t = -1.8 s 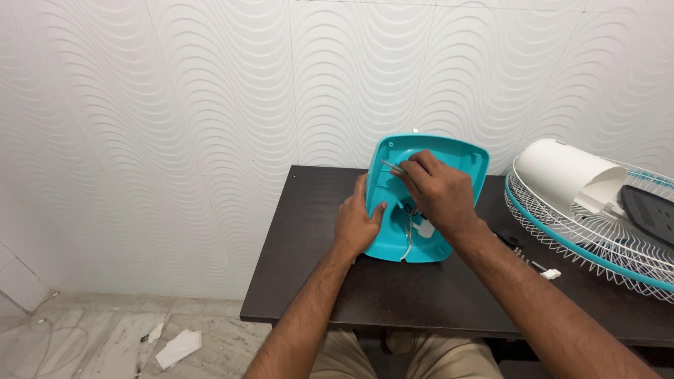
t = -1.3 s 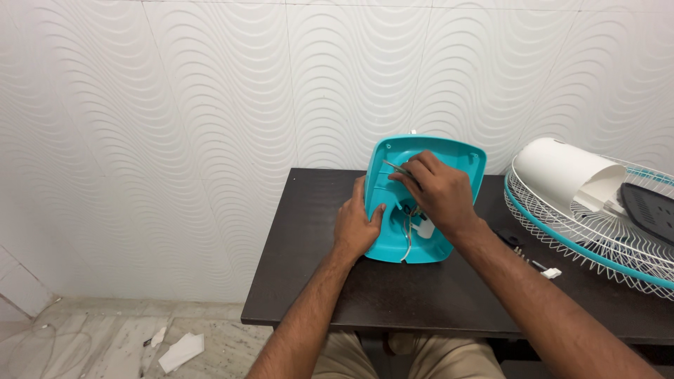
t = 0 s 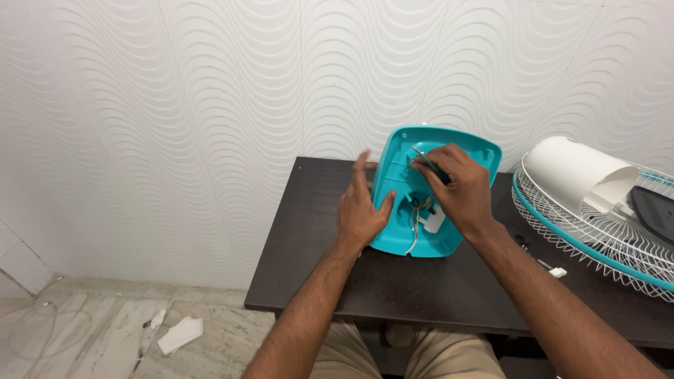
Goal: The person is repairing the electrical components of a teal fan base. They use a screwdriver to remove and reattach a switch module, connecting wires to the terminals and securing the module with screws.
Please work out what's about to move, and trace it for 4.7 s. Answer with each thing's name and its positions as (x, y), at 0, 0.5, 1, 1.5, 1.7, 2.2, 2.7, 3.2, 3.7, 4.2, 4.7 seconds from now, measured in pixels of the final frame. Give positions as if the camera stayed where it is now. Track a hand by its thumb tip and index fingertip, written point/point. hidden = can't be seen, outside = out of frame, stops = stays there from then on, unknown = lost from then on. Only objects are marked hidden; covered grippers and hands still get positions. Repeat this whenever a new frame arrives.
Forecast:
green-handled screwdriver: (433, 166) (438, 164) (434, 164) (427, 157) (428, 156) (434, 153) (450, 178) (449, 179) (443, 178) (443, 176) (436, 176)
left hand: (396, 192)/(369, 150) (410, 169)/(415, 127) (410, 167)/(414, 126) (405, 166)/(408, 126) (408, 169)/(404, 138) (407, 168)/(411, 158) stops
right hand: (417, 169)/(418, 160) (420, 168)/(420, 159) (417, 168)/(418, 158) (412, 164)/(421, 159) (409, 162)/(428, 156) (410, 163)/(428, 155) (452, 190)/(455, 171) (448, 193)/(443, 173) (447, 196)/(441, 174) (444, 193)/(436, 170) (436, 193)/(434, 173)

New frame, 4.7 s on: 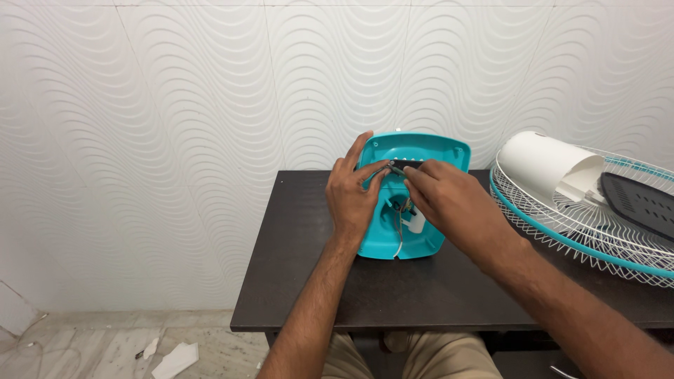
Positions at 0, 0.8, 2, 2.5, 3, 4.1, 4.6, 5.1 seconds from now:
green-handled screwdriver: (410, 177) (410, 178) (412, 176) (405, 175) (406, 175) (399, 170) stops
left hand: (387, 173)/(388, 162) (386, 172)/(387, 162) (387, 171)/(387, 164) (387, 170)/(388, 161) (386, 171)/(387, 162) (384, 175)/(351, 145) (378, 177)/(361, 171) (372, 180)/(359, 173)
right hand: (411, 194)/(407, 174) (407, 182)/(416, 182) (406, 184)/(417, 167) (403, 184)/(416, 180) (406, 179)/(421, 191) (411, 186)/(400, 168) (409, 182)/(400, 168) (405, 181)/(402, 171)

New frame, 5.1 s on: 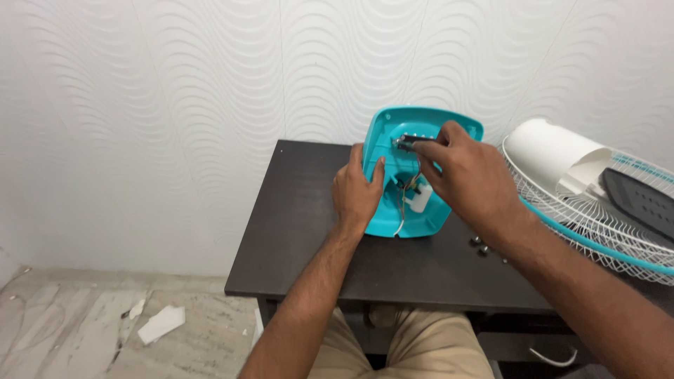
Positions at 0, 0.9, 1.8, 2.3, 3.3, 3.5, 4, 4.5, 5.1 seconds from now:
right hand: (420, 160)/(417, 148) (421, 162)/(429, 148) (418, 155)/(420, 139) (420, 149)/(424, 149) (415, 143)/(420, 149) (414, 141)/(417, 142) (417, 152)/(417, 150) (413, 154)/(417, 142) (414, 144)/(416, 147)

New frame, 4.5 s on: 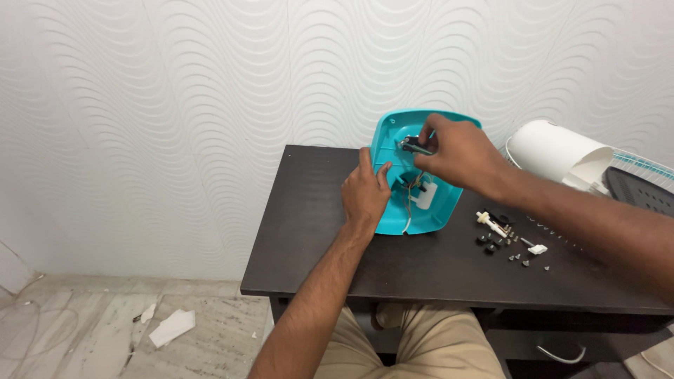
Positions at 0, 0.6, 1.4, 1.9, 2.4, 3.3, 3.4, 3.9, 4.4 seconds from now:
green-handled screwdriver: (423, 151) (417, 147) (414, 145) (426, 143) (418, 143) (409, 142) (415, 143) stops
right hand: (422, 156)/(426, 146) (422, 147)/(425, 150) (428, 155)/(426, 151) (427, 149)/(433, 140) (423, 145)/(431, 149) (429, 161)/(422, 150) (425, 149)/(422, 146) (435, 162)/(424, 149) (427, 152)/(423, 151)

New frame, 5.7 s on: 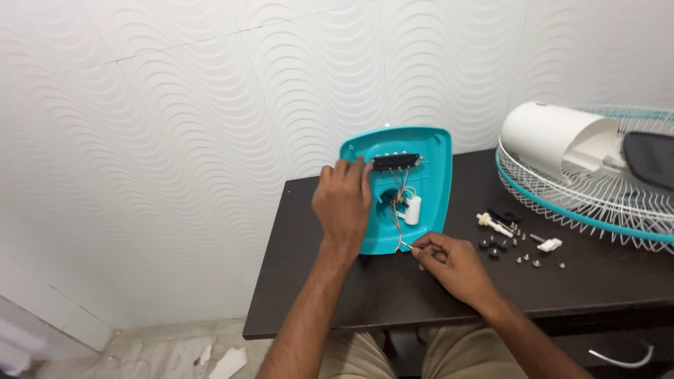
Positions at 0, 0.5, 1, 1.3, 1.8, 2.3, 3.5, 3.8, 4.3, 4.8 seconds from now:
green-handled screwdriver: (423, 252) (419, 260) (420, 258) (420, 260) (485, 158) (447, 147) (452, 153) (451, 152) (451, 147) (452, 141)
left hand: (368, 167)/(363, 161) (372, 164)/(364, 164) (392, 170)/(387, 148) (404, 170)/(386, 123) (396, 178)/(373, 139) (381, 184)/(382, 142) (379, 184)/(386, 142) (378, 182)/(384, 137) (377, 181)/(375, 139) (370, 177)/(364, 140)
right hand: (416, 251)/(415, 248) (411, 257)/(411, 254) (411, 258)/(412, 255) (410, 258)/(411, 254) (427, 181)/(470, 150) (407, 188)/(435, 156) (412, 190)/(434, 165) (412, 188)/(435, 164) (414, 188)/(436, 159) (417, 180)/(435, 155)

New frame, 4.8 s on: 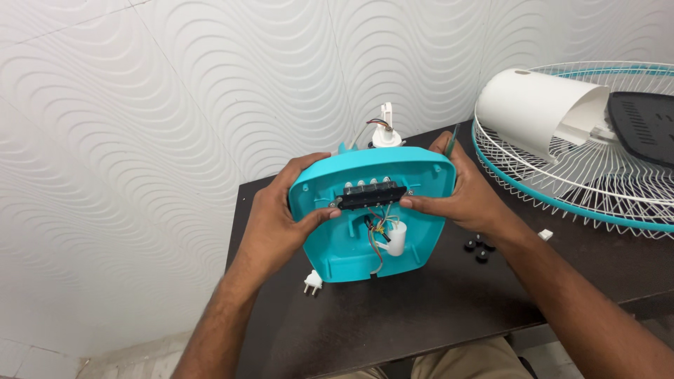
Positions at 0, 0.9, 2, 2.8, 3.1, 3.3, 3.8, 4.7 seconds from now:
teal fan base: (371, 215) (368, 216) (371, 205) (366, 211) (364, 206) (363, 208) (356, 220) (359, 221)
green-handled screwdriver: (451, 146) (447, 142) (458, 152) (440, 139) (462, 143) (500, 125) (426, 184) (356, 229)
left hand: (341, 216)/(328, 160) (344, 210)/(324, 159) (356, 204)/(339, 175) (345, 199)/(336, 167) (344, 192)/(325, 162) (345, 193)/(322, 162) (339, 193)/(318, 169) (336, 199)/(314, 174)
right hand: (406, 204)/(428, 165) (399, 204)/(423, 156) (407, 207)/(434, 167) (398, 194)/(418, 160) (437, 147)/(448, 138) (491, 133)/(491, 137) (413, 205)/(413, 165) (349, 243)/(334, 209)

